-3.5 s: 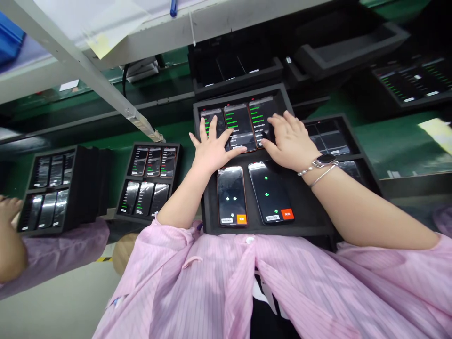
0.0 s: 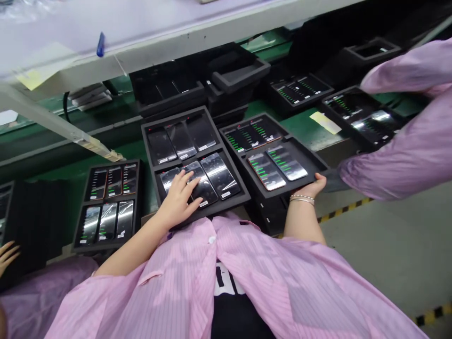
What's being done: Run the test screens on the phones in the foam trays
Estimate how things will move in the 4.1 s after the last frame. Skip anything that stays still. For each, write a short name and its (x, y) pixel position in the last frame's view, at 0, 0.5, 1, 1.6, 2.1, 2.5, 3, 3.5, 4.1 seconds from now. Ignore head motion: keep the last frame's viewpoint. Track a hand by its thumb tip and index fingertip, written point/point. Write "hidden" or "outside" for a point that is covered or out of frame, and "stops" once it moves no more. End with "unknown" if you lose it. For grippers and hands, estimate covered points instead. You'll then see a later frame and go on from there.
left hand: (200, 199)/(201, 180) (179, 193)/(178, 185) (177, 193)/(175, 183) (187, 184)/(184, 170) (184, 179)/(181, 169) (189, 181)/(186, 169) (189, 184)/(187, 166) (191, 189)/(192, 170) (207, 185)/(206, 169)
right hand: (315, 173)/(304, 169) (312, 173)/(304, 169) (312, 165)/(301, 163) (263, 168)/(266, 161) (238, 159)/(234, 153) (244, 158)/(241, 149) (222, 190)/(227, 169) (225, 190)/(226, 172) (199, 149)/(203, 130)

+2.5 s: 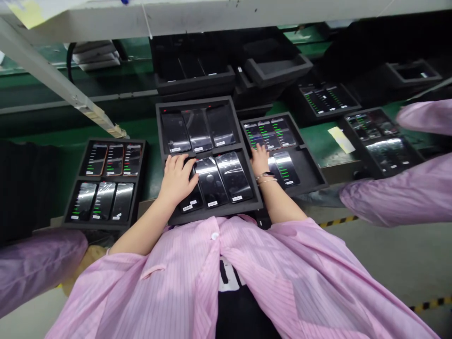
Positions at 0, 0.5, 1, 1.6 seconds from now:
left hand: (196, 173)/(195, 160) (196, 176)/(196, 157) (196, 181)/(201, 162) (214, 180)/(216, 163)
right hand: (253, 158)/(252, 148) (229, 189)/(238, 168) (231, 189)/(236, 170) (212, 141)/(219, 120)

